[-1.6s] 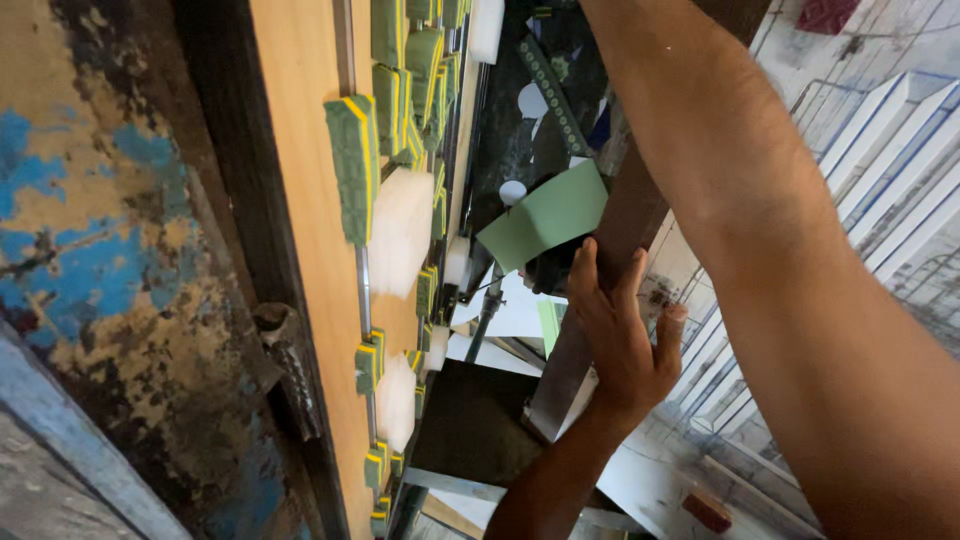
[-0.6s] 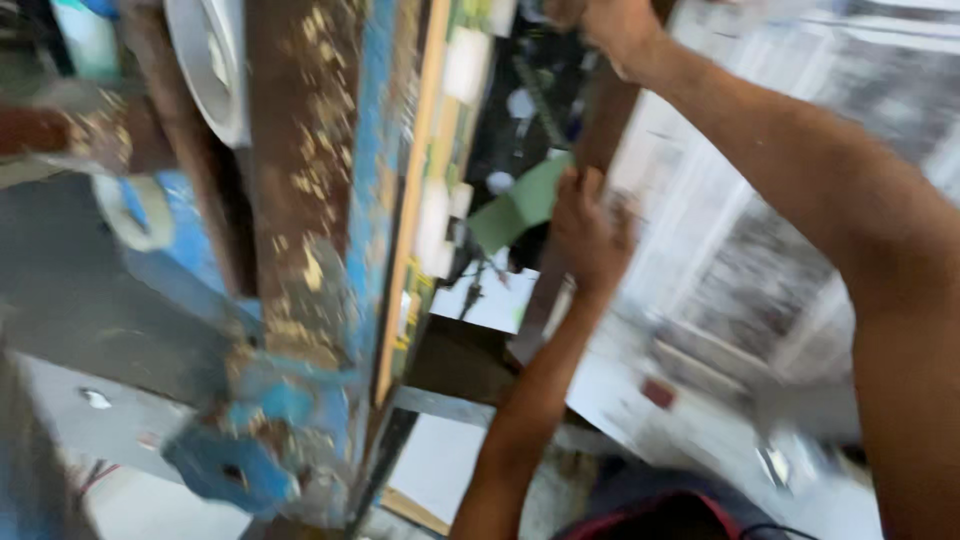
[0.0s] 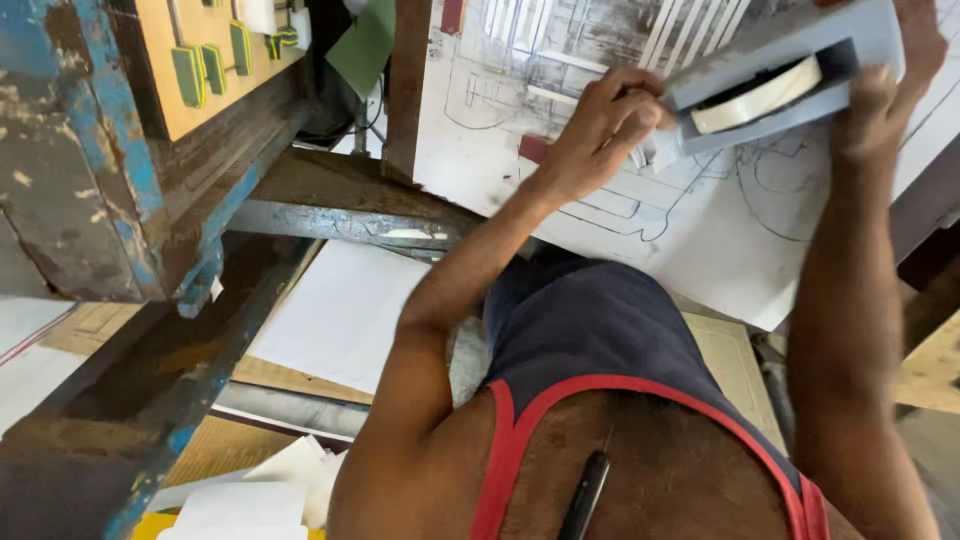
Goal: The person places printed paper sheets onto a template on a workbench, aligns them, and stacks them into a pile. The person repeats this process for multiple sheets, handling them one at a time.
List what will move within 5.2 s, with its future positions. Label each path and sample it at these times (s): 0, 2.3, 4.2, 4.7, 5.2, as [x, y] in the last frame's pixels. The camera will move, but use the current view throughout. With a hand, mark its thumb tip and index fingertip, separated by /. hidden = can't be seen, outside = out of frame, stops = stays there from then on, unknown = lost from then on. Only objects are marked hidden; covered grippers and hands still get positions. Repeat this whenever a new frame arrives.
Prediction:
gray tape dispenser: [780, 83] [748, 86] hidden hidden [753, 75]
left hand: [660, 125]/[669, 128] [459, 27]/outside unknown
right hand: [889, 84]/[874, 11] [839, 17]/[797, 4] unknown

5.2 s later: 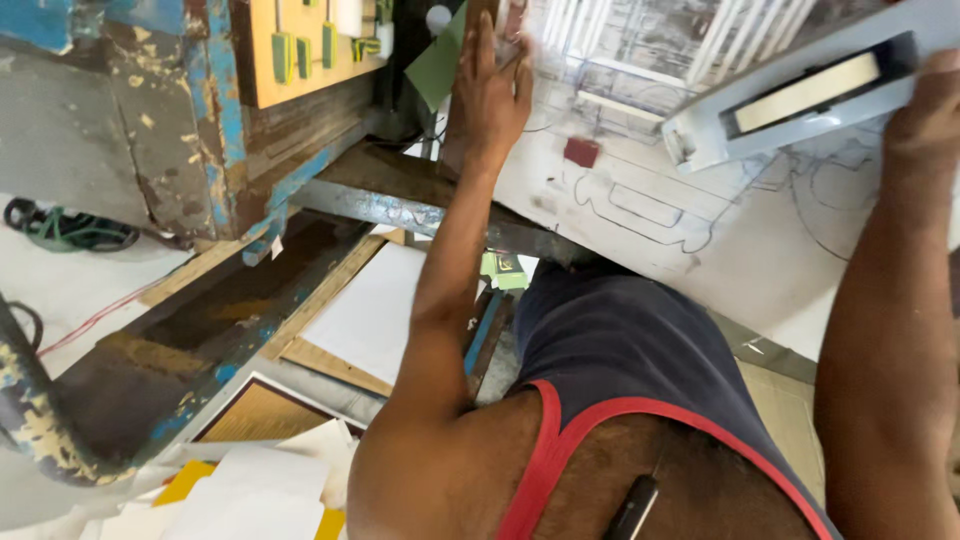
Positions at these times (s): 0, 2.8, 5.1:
left hand: [527, 67]/[528, 55] [680, 104]/[675, 102] [595, 140]/[595, 138]
right hand: [946, 77]/[910, 48] outside/[916, 68] [927, 81]/[872, 44]

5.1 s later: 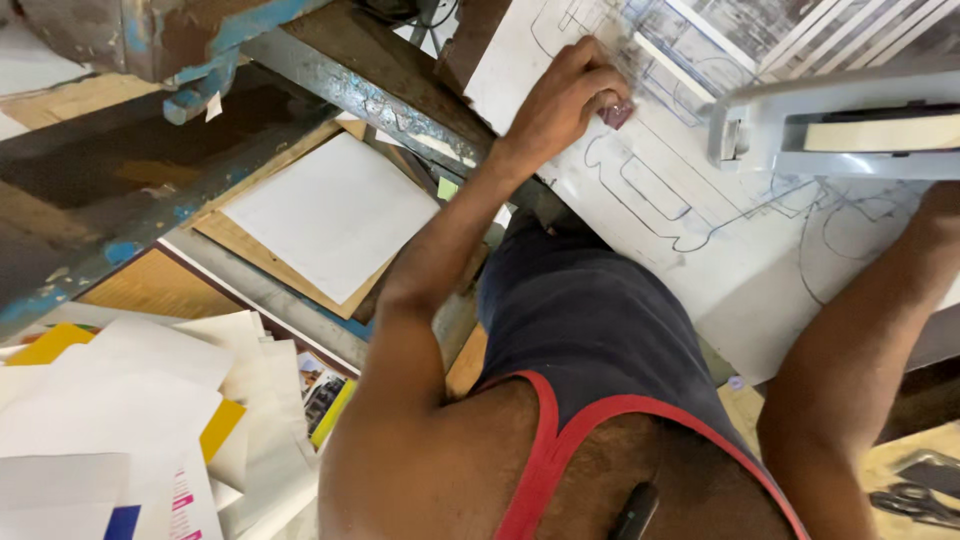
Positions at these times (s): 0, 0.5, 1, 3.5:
gray tape dispenser: [862, 129] [884, 128] [909, 127] [896, 97]
left hand: [619, 95]/[621, 93] [625, 76]/[624, 41] [730, 76]/[735, 91] outside
right hand: outside/[933, 92] outside outside outside

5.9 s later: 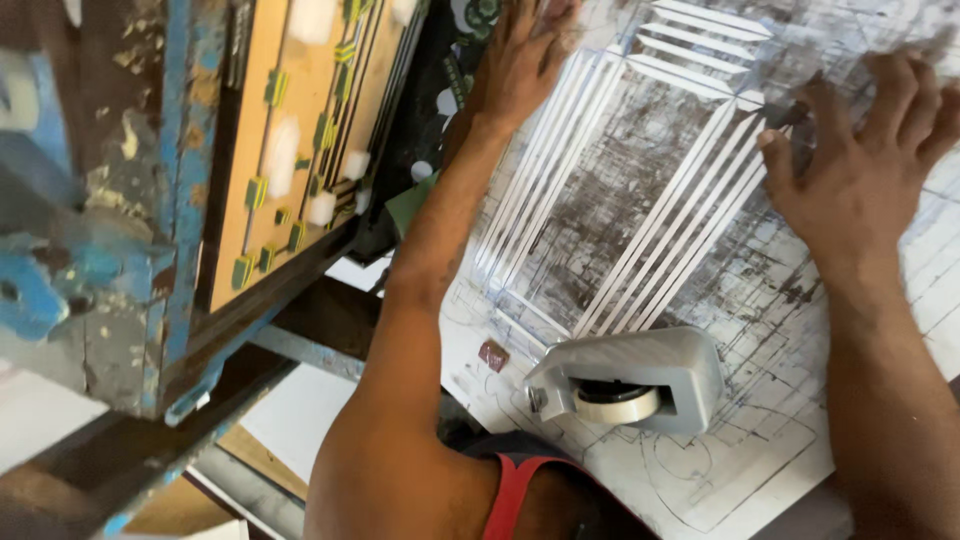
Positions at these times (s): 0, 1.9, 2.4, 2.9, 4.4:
gray tape dispenser: [627, 382] [627, 382] [627, 382] [627, 382] outside
right hand: [795, 161]/[827, 123] [795, 164]/[827, 127] [793, 168]/[820, 129] [795, 158]/[824, 124] outside

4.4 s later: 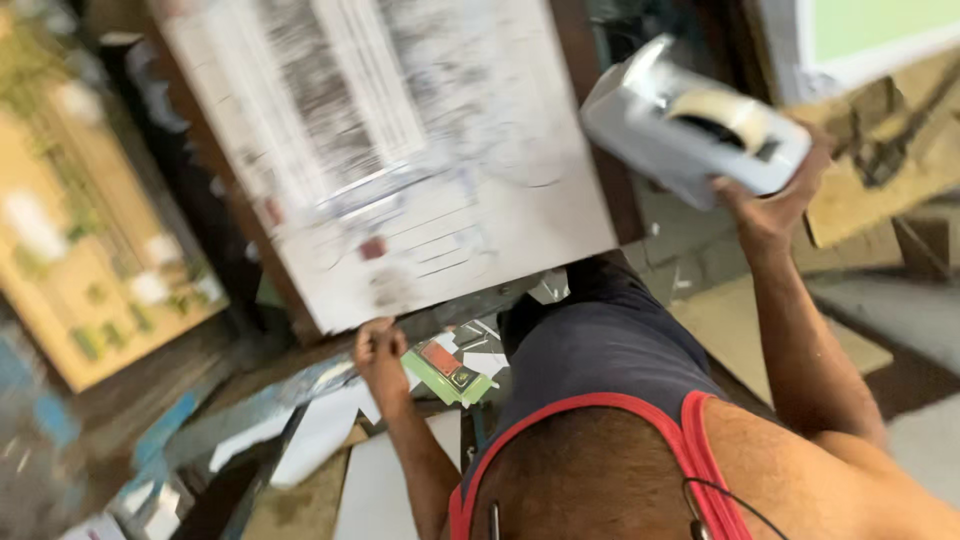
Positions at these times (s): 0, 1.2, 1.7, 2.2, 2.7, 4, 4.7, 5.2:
gray tape dispenser: [694, 127] [952, 161] stops
green printed paper sheet: [885, 33] [885, 33] [885, 33] [885, 33] [885, 33] [885, 33] [885, 33] outside
left hand: [383, 322]/[391, 324] [642, 137]/[643, 107] [620, 124]/[612, 104] [695, 160]/[701, 137] [671, 196]/[668, 174] [693, 168]/[690, 149] [696, 142]/[701, 127] outside

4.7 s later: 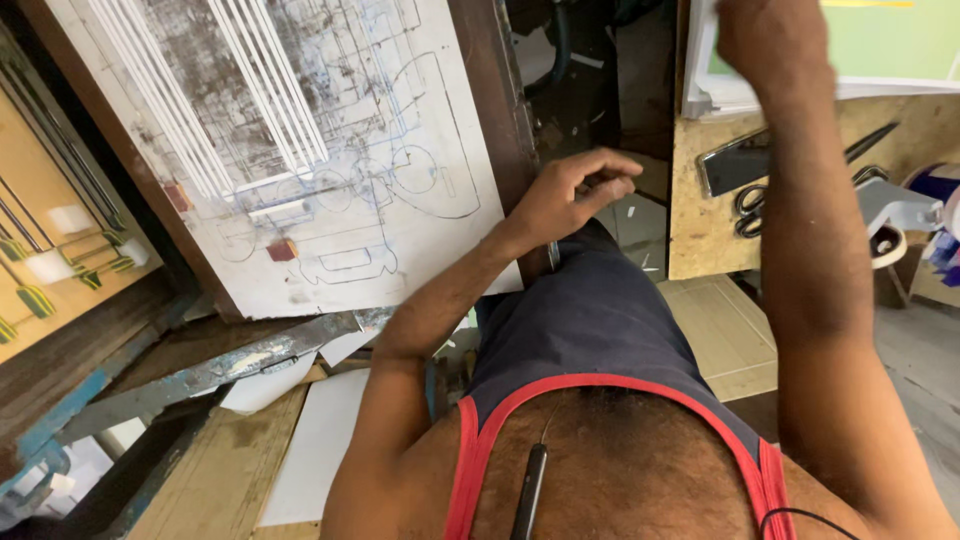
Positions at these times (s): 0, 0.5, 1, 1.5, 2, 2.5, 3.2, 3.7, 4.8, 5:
green printed paper sheet: [870, 42] outside outside [302, 73] [222, 139] [154, 106] [165, 261] stops
left hand: [626, 186]/[637, 168] [729, 10]/outside [596, 16]/outside [206, 167]/[175, 140] [208, 207]/[195, 206] [232, 219]/[176, 236] [279, 302]/[248, 319] [443, 255]/[431, 243] outside outside
right hand: [721, 17]/[726, 12] outside [916, 134]/[937, 105] outside outside outside outside [730, 3]/outside outside unknown

